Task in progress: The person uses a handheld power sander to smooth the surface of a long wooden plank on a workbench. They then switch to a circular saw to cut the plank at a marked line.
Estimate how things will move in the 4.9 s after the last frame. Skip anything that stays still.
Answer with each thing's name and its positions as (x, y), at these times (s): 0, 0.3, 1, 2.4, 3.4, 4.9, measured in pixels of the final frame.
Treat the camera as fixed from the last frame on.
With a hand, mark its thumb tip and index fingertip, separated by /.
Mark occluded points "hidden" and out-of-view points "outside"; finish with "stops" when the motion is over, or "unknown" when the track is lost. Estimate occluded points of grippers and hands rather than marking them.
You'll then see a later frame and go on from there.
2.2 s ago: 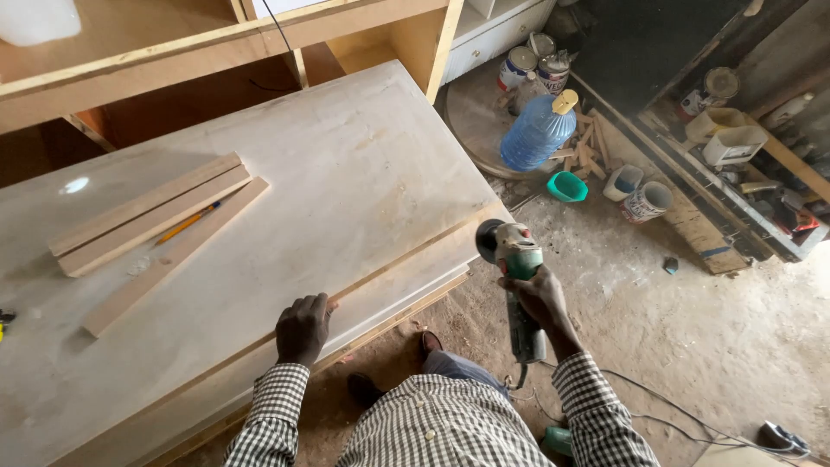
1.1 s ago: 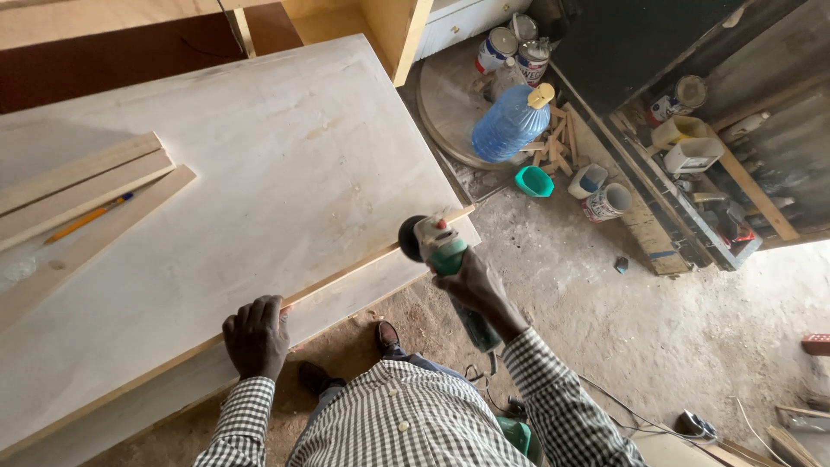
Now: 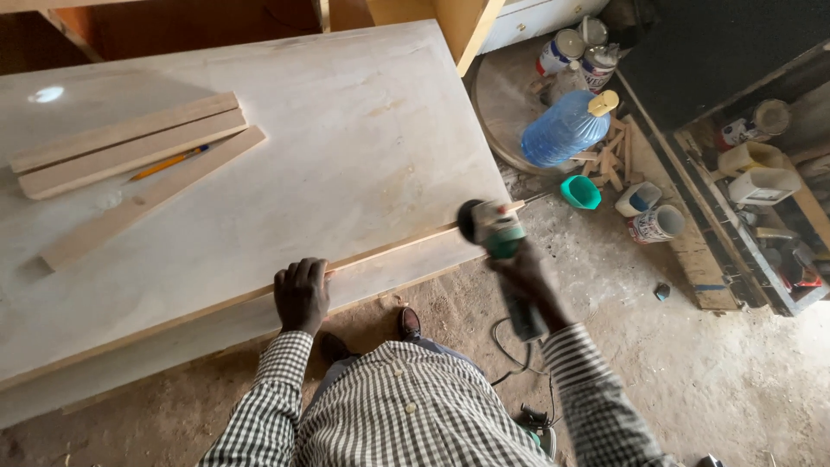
green handheld disc sander: (504, 253) (490, 263) (427, 287) (518, 257) (498, 263) (410, 306)
long thin wooden plank: (246, 297) (246, 298) (215, 309) (282, 289) (249, 302) (206, 318)
left hand: (336, 272)/(323, 265) (338, 272)/(326, 265) (323, 275)/(319, 268) (301, 293)/(280, 290) (193, 331)/(168, 327) (180, 337)/(156, 329)
right hand: (488, 263)/(503, 248) (467, 275)/(477, 255) (404, 302)/(421, 282) (490, 264)/(509, 251) (472, 270)/(493, 260) (388, 319)/(403, 298)

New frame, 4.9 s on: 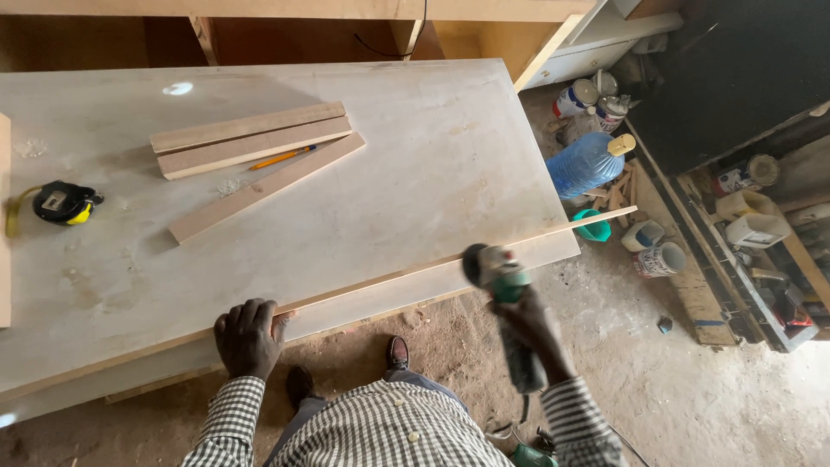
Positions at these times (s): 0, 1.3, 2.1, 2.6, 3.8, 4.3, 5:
green handheld disc sander: (510, 298) (490, 297) (515, 282) (539, 277) (461, 302) (536, 277) (506, 290)
long thin wooden plank: (315, 300) (346, 287) (351, 284) (383, 278) (380, 276) (381, 277) (400, 273)
left hand: (293, 315)/(272, 307) (301, 309)/(278, 303) (298, 308)/(280, 302) (337, 299)/(322, 298) (316, 304)/(296, 300) (196, 351)/(169, 349) (345, 299)/(328, 295)
right hand: (490, 309)/(501, 292) (471, 313)/(484, 296) (489, 294)/(503, 281) (518, 283)/(527, 272) (447, 322)/(466, 298) (517, 286)/(524, 283) (488, 302)/(499, 287)

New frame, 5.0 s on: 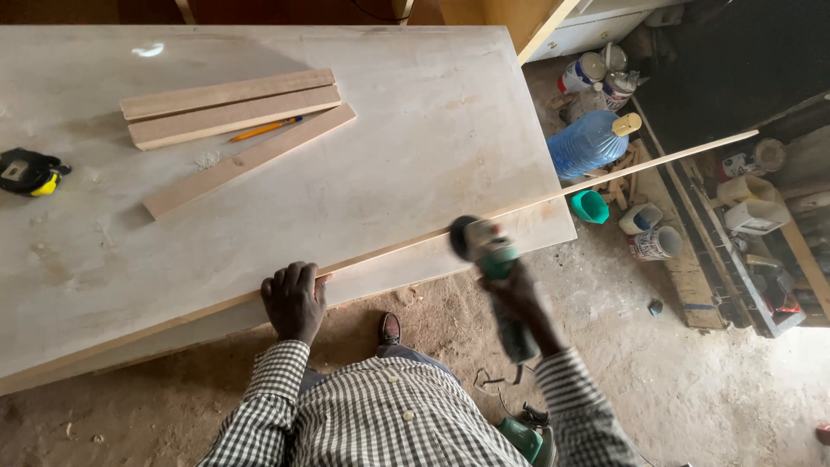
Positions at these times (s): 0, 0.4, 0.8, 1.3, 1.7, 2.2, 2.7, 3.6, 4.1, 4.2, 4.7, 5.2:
green handheld disc sander: (498, 271) (461, 281) (531, 249) (419, 293) (535, 256) (460, 284) (463, 277) (447, 281) (381, 306) (410, 296) (325, 325) (444, 281)
long thin wooden plank: (389, 250) (389, 248) (388, 247) (387, 251) (395, 245) (405, 245) (412, 240) (385, 244) (373, 251) (378, 249) (381, 247) (446, 225)
left hand: (331, 276)/(313, 272) (332, 274)/(315, 267) (331, 271)/(317, 265) (187, 320)/(150, 319) (266, 297)/(248, 290) (299, 289)/(277, 284) (299, 286)/(275, 281) (297, 283)/(276, 279) (270, 291)/(250, 281) (215, 310)/(188, 299) (155, 326)/(138, 318) (181, 315)/(164, 309)
right hand: (479, 283)/(491, 267) (447, 296)/(461, 275) (507, 259)/(519, 247) (407, 314)/(425, 281) (508, 263)/(528, 257) (444, 302)/(463, 281) (445, 294)/(458, 274) (421, 296)/(438, 277) (367, 332)/(390, 303) (384, 314)/(405, 291) (308, 355)/(334, 321) (414, 292)/(434, 272)

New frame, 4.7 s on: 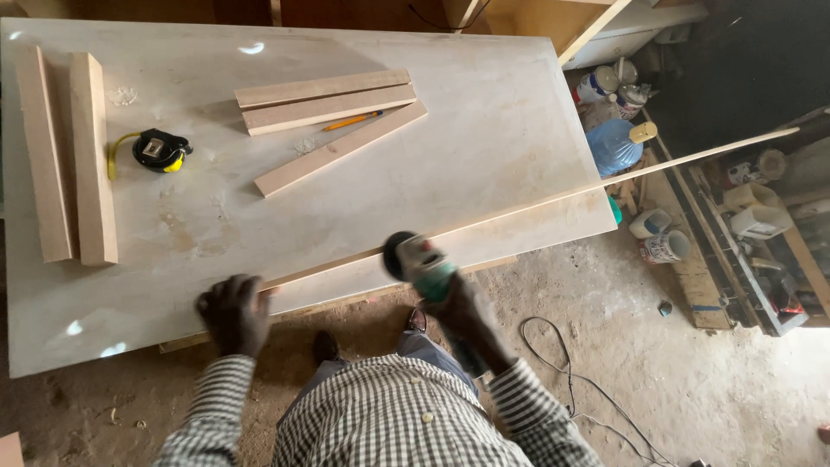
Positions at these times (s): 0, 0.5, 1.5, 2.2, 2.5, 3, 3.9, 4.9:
green handheld disc sander: (436, 288) (522, 258) (417, 289) (392, 303) (395, 294) (316, 316) (298, 317) (423, 302)
long thin wooden plank: (469, 226) (533, 205) (517, 211) (485, 221) (476, 219) (462, 221) (454, 223) (468, 218)
left hand: (273, 291)/(261, 283) (297, 282)/(284, 275) (280, 289)/(277, 278) (259, 300)/(253, 289) (249, 301)/(246, 287) (242, 299)/(226, 275) (248, 301)/(228, 278) (248, 302)/(235, 285)
right hand: (424, 312)/(442, 286) (495, 267)/(510, 251) (401, 311)/(423, 283) (373, 325)/(393, 308) (376, 315)/(398, 296) (297, 344)/(328, 320) (280, 345)/(314, 315) (393, 314)/(413, 300)

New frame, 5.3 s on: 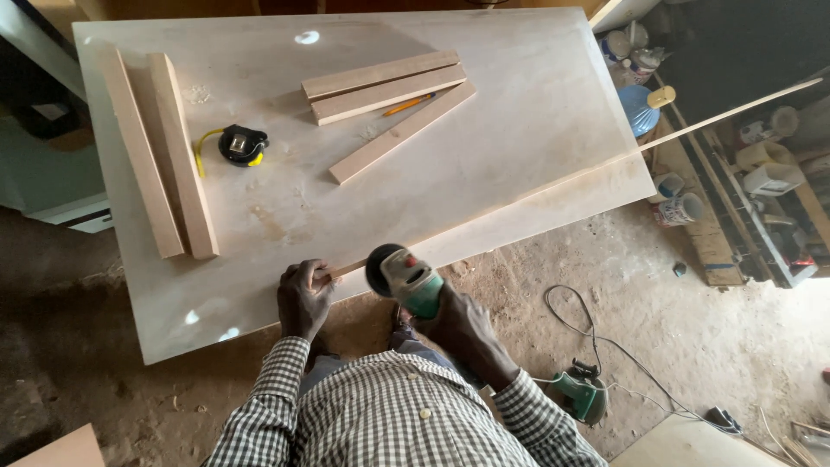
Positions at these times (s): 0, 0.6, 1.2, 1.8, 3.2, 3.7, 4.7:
green handheld disc sander: (423, 300) (443, 291) (582, 224) (602, 215) (681, 226) (608, 336) (515, 281)
long thin wooden plank: (558, 183) (556, 182) (571, 181) (583, 177) (583, 176) (581, 182) (562, 201)
right hand: (402, 323)/(426, 296) (427, 316)/(447, 295) (557, 228)/(571, 218) (582, 220)/(588, 208) (668, 221)/(675, 209) (600, 329)/(597, 329) (493, 296)/(509, 282)

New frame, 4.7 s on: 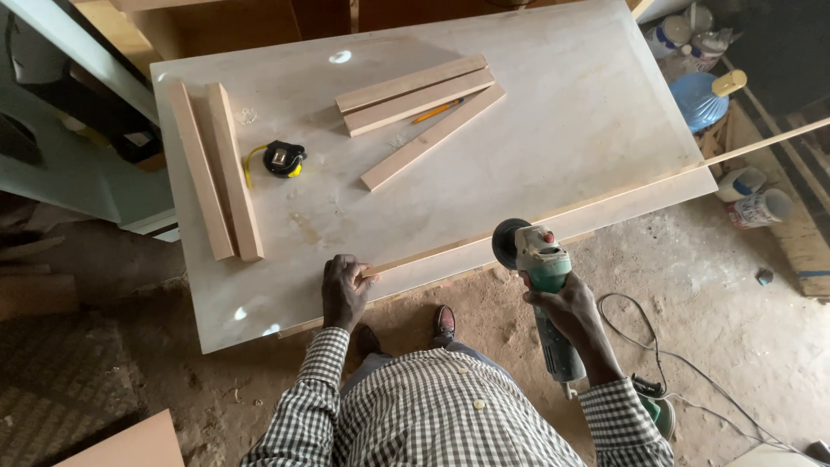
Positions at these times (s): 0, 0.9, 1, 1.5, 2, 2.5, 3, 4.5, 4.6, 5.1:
green handheld disc sander: (546, 284) (467, 290) (452, 296) (430, 294) (427, 296) (518, 278) (529, 271) (620, 243) (613, 243) (585, 263)
long thin wooden plank: (597, 201) (575, 202) (575, 203) (576, 201) (580, 204) (585, 201) (598, 197) (618, 196) (615, 195) (625, 193)
left hand: (377, 278)/(367, 268) (371, 283)/(367, 273) (371, 284)/(368, 275) (372, 284)/(367, 275) (373, 283)/(370, 274) (372, 284)/(368, 275) (373, 281)/(367, 273) (380, 277)/(372, 271) (376, 279)/(370, 269) (418, 267)/(412, 267)
right hand: (521, 299)/(540, 286) (441, 314)/(461, 291) (436, 319)/(453, 296) (417, 320)/(434, 295) (413, 321)/(430, 299) (492, 293)/(508, 277) (506, 287)/(521, 270) (593, 250)/(608, 242) (591, 253)/(602, 241) (570, 278)/(583, 264)

